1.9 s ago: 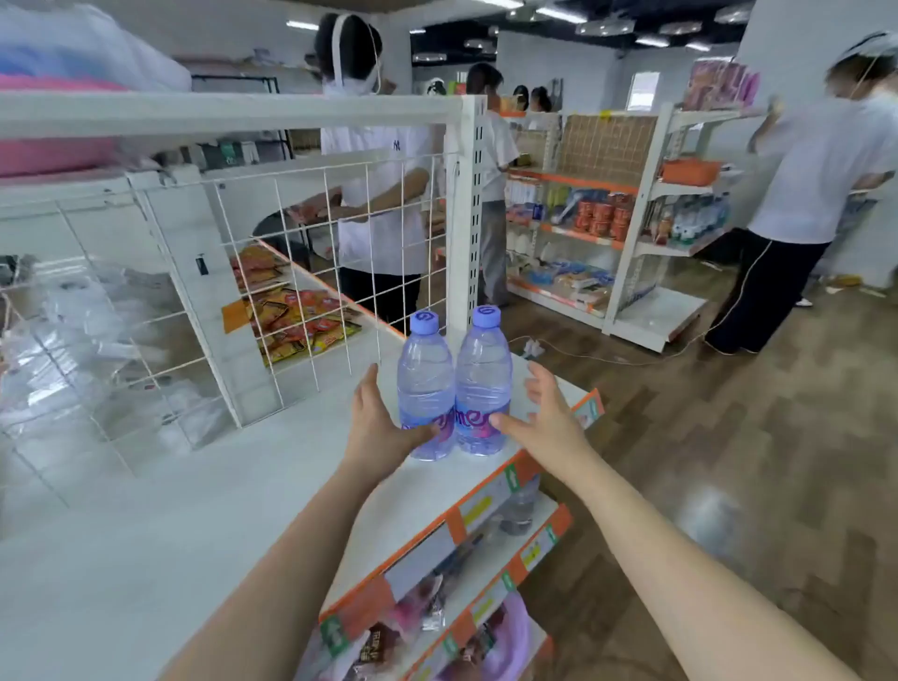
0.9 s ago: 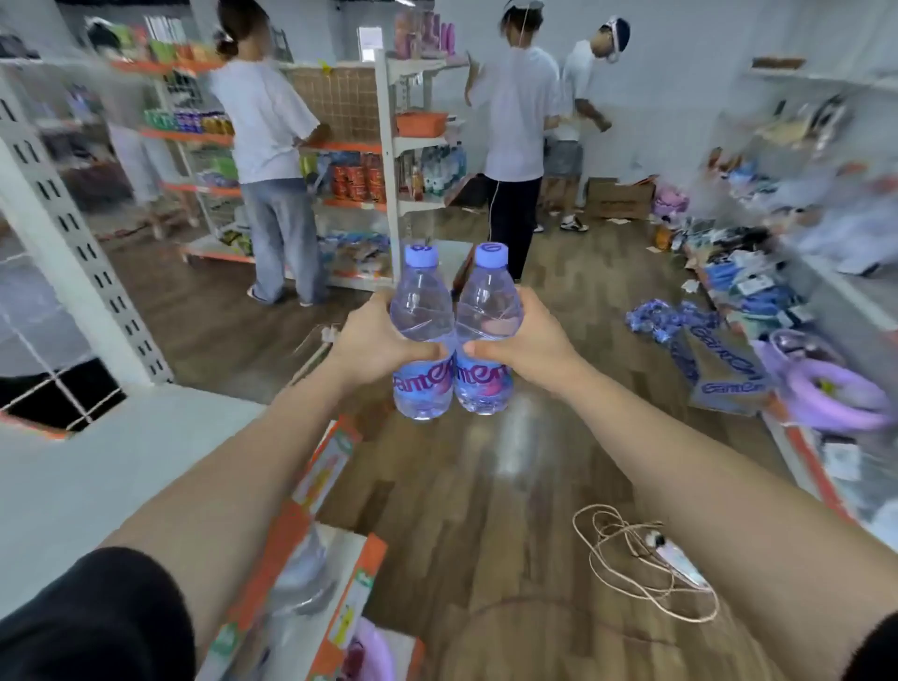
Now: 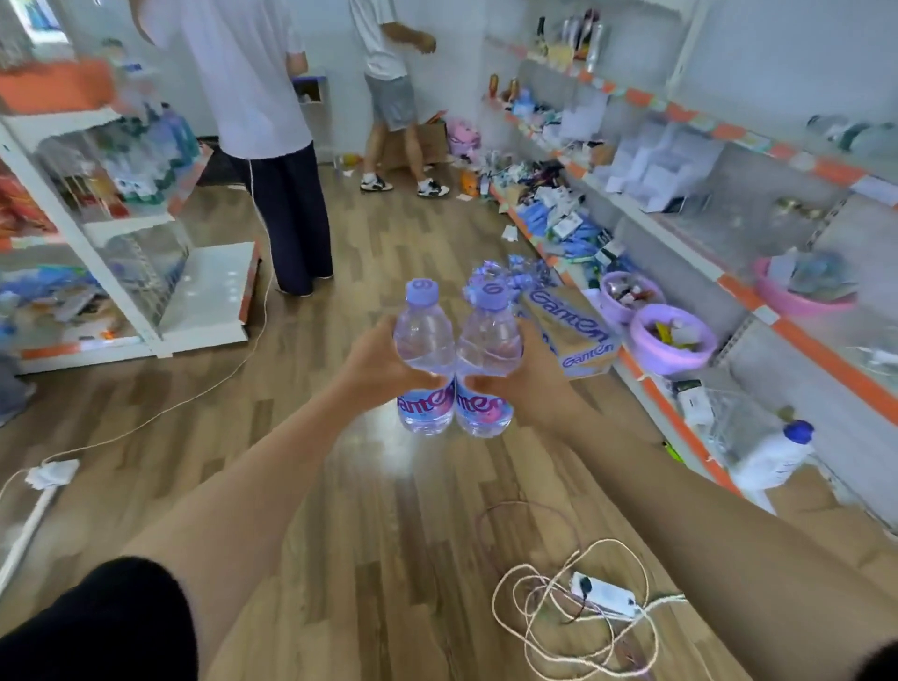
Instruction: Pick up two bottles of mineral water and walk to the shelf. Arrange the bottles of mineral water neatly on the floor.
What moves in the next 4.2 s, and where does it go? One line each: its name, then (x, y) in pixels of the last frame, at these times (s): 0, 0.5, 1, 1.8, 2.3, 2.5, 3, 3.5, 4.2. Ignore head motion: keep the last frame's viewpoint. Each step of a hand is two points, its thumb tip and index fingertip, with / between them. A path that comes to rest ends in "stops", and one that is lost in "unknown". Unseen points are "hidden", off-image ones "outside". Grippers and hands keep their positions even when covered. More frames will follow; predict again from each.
clear water bottle with blue cap: (424, 359) (449, 253) (445, 206) (488, 193) (506, 226) (508, 260) (511, 310) stops
clear water bottle with blue cap: (488, 361) (487, 264) (468, 224) (500, 203) (514, 233) (514, 267) (515, 317) stops
left hand: (441, 379)/(433, 339) (458, 259)/(454, 242) (444, 204)/(450, 201) (487, 191)/(494, 187) (500, 224)/(510, 221) (502, 259)/(512, 255) (505, 311)/(513, 305) stops
right hand: (468, 380)/(488, 326) (470, 266)/(484, 255) (451, 222)/(470, 216) (489, 197)/(509, 199) (505, 228)/(523, 231) (505, 263)/(521, 266) (509, 315)/(520, 316) stops

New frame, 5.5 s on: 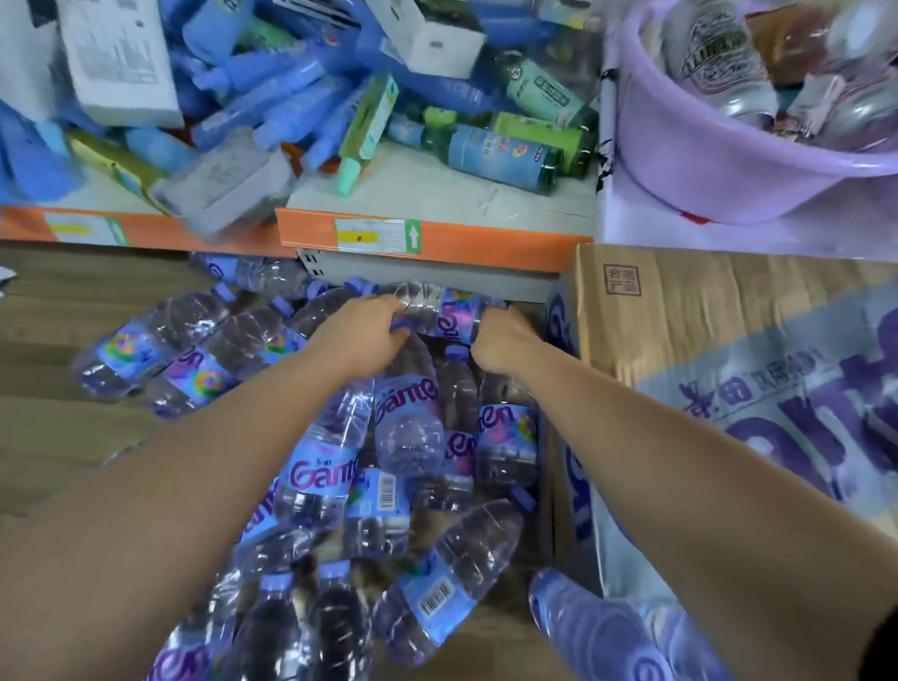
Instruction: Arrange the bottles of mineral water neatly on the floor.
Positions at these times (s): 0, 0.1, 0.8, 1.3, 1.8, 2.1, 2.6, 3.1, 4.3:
clear water bottle with blue cap: (408, 402) (409, 407) (413, 382) (411, 321) (411, 330) (417, 338) (414, 336) (399, 330) (435, 357)
clear water bottle with blue cap: (507, 421) (506, 424) (506, 422) (497, 418) (495, 364) (490, 365) (475, 356) stops
clear water bottle with blue cap: (452, 435) (452, 435) (452, 435) (452, 435) (452, 435) (452, 435) (452, 435) (450, 450) (497, 423)
left hand: (404, 328)/(394, 317) (414, 324)/(397, 319) (450, 288)/(439, 280) (449, 268)/(434, 241) (424, 282)/(407, 255) (440, 311)/(428, 272) (426, 299)/(415, 267) (411, 294)/(395, 262) (430, 321)/(430, 323)
right hand: (484, 342)/(483, 338) (485, 342)/(489, 327) (494, 347)/(499, 334) (498, 323)/(499, 314) (518, 306)/(515, 293) (515, 323)/(516, 318) (463, 338)/(457, 322) (441, 385)/(463, 327) (490, 385)/(497, 386)

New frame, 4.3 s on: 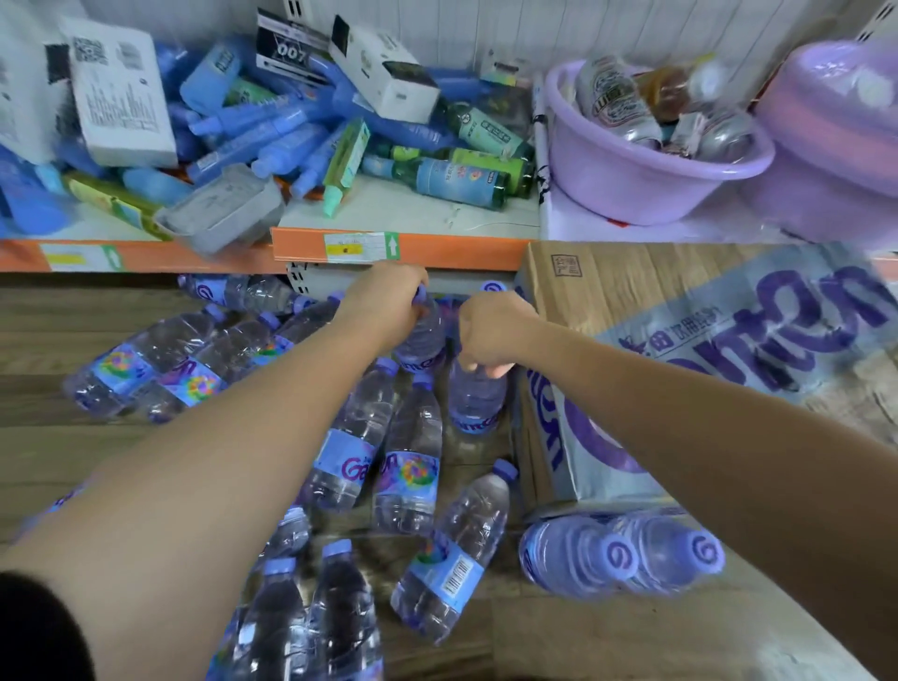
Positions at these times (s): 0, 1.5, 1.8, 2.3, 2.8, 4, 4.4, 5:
clear water bottle with blue cap: (421, 337) (425, 323) (423, 325) (420, 317) (418, 326) (426, 293) stops
clear water bottle with blue cap: (492, 291) (492, 291) (492, 291) (492, 291) (492, 291) (472, 322) (473, 323) (476, 317)
clear water bottle with blue cap: (477, 390) (485, 373) stops
clear water bottle with blue cap: (437, 310) (437, 310) (437, 310) (379, 300) (379, 285) (379, 309) (397, 319) (411, 324)
left hand: (415, 306)/(415, 308) (358, 312)/(354, 298) (351, 328)/(338, 308) (357, 316)/(350, 302) (364, 279)/(360, 265) (373, 278)/(383, 249) (394, 285)/(404, 256) (409, 291)/(416, 261)
right hand: (469, 354)/(475, 353) (432, 297)/(428, 254) (413, 304)/(407, 287) (412, 306)/(406, 287) (420, 306)/(420, 288) (441, 286)/(455, 250) (484, 300)/(496, 299) (484, 297)/(484, 256)

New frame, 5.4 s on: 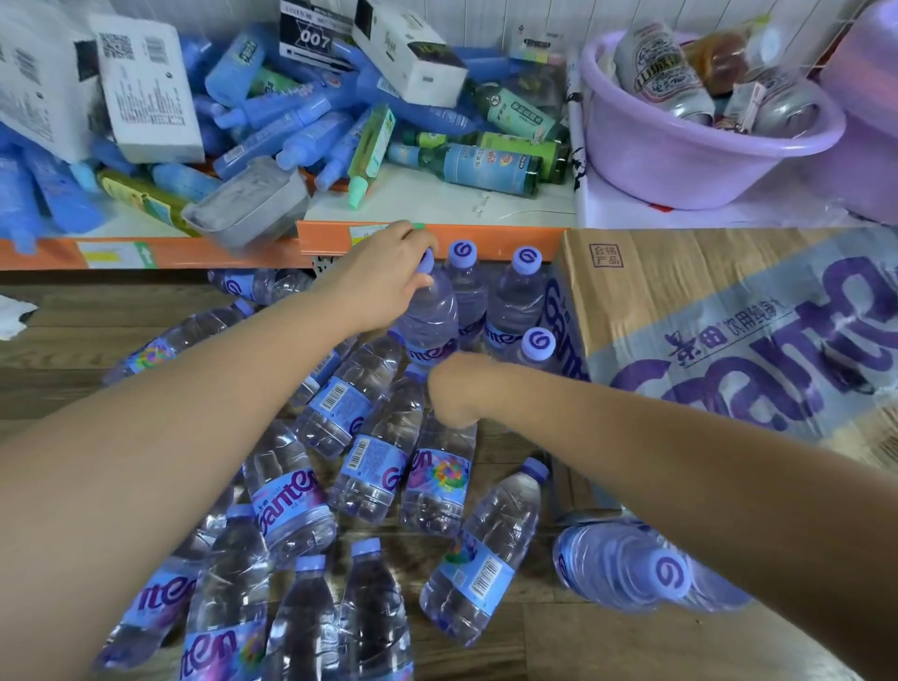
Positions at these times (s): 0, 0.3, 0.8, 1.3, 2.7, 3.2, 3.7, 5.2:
clear water bottle with blue cap: (429, 312) (405, 302) (413, 305) (458, 304) (435, 331) stops
clear water bottle with blue cap: (439, 470) (440, 466) (422, 479) (445, 475) (449, 393) (449, 391) (413, 401) (399, 401)
clear water bottle with blue cap: (380, 449) (380, 449) (380, 449) (380, 449) (380, 449) (389, 485) (363, 472) (388, 448)
left hand: (427, 275)/(429, 250) (407, 264)/(411, 237) (424, 271)/(432, 246) (470, 263)/(471, 238) (392, 376)/(382, 352) (421, 451)/(412, 403) (391, 406)/(378, 374) (402, 428)/(404, 402)
right hand: (459, 394)/(465, 406) (440, 392)/(441, 384) (412, 400)/(430, 398) (439, 438)/(435, 417) (458, 365)/(455, 347) (456, 363)/(446, 346) (418, 362)/(407, 342) (522, 482)/(519, 472)

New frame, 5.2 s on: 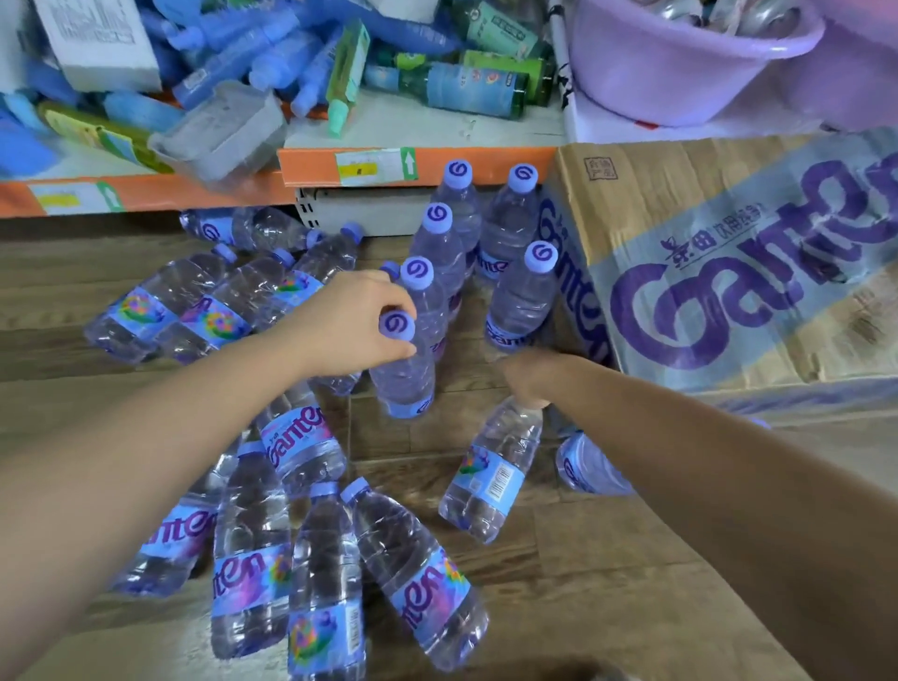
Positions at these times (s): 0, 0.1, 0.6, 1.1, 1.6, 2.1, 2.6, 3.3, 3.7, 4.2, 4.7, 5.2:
clear water bottle with blue cap: (521, 298) (521, 298) (521, 298) (521, 298) (521, 298) (521, 298) (521, 298) (520, 286) (522, 282) (524, 274) stops
clear water bottle with blue cap: (439, 250) (439, 250) (439, 250) (439, 250) (439, 250) (439, 250) (439, 250) (439, 250) (439, 250) (445, 249) (463, 252) (456, 243)
clear water bottle with blue cap: (424, 302) (424, 302) (424, 302) (424, 302) (424, 302) (424, 302) (424, 302) (431, 320) (443, 322) (443, 328) (461, 320) (491, 315)
clear water bottle with blue cap: (401, 368) (401, 373) (413, 381) (449, 381) (474, 377) (473, 389) stops
clear water bottle with blue cap: (492, 468) (492, 469) (474, 467) (538, 382) (532, 362) (537, 353) stops
left hand: (417, 344)/(415, 321) (413, 352)/(412, 324) (429, 351)/(427, 323) (463, 348)/(457, 317) (486, 352)/(478, 320) (490, 373)/(491, 353) (503, 363)/(488, 344) (447, 292)/(431, 262) (459, 296)/(444, 265) (450, 302)/(445, 275) (471, 300)/(461, 273) (505, 293)/(491, 262)
right hand: (528, 397)/(522, 391) (525, 401)/(521, 390) (521, 420)/(526, 395) (526, 349)/(557, 334) (525, 324)/(555, 302) (493, 206)/(499, 178) (441, 224)/(440, 194) (528, 251)/(523, 232) (531, 236)/(533, 225) (446, 223)/(429, 209) (465, 235)/(443, 206) (530, 267)/(533, 257)

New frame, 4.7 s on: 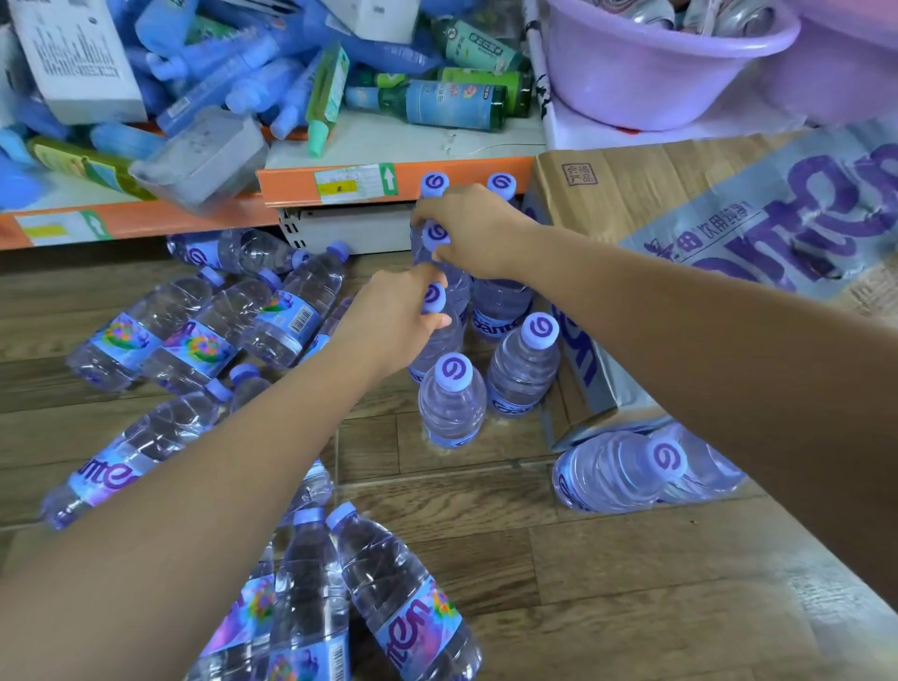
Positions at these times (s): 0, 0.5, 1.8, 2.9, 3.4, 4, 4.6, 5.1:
clear water bottle with blue cap: (439, 333) (471, 326) (452, 325) stops
clear water bottle with blue cap: (452, 400) (452, 400) (452, 400) (520, 406) (522, 408) (489, 433) stops
clear water bottle with blue cap: (522, 364) (522, 364) (520, 349) (512, 319) stops
clear water bottle with blue cap: (333, 354) (333, 354) (333, 354) (333, 354) (333, 354) (333, 354) (345, 370) (319, 361)
clear water bottle with blue cap: (295, 307) (295, 307) (295, 307) (295, 307) (295, 307) (295, 307) (305, 321) (250, 317)
left hand: (449, 313)/(440, 285) (485, 303)/(470, 273) (470, 316)/(456, 273) (312, 366)/(305, 338) (293, 382)/(277, 342) (304, 312)/(308, 267) (324, 332)/(326, 294) (317, 262)/(307, 249)
right hand: (442, 247)/(419, 219) (507, 276)/(510, 265) (527, 316)/(532, 290) (519, 377)/(526, 365) (512, 411)/(535, 373) (323, 322)/(341, 272) (339, 308)/(366, 299) (323, 277)/(342, 263)

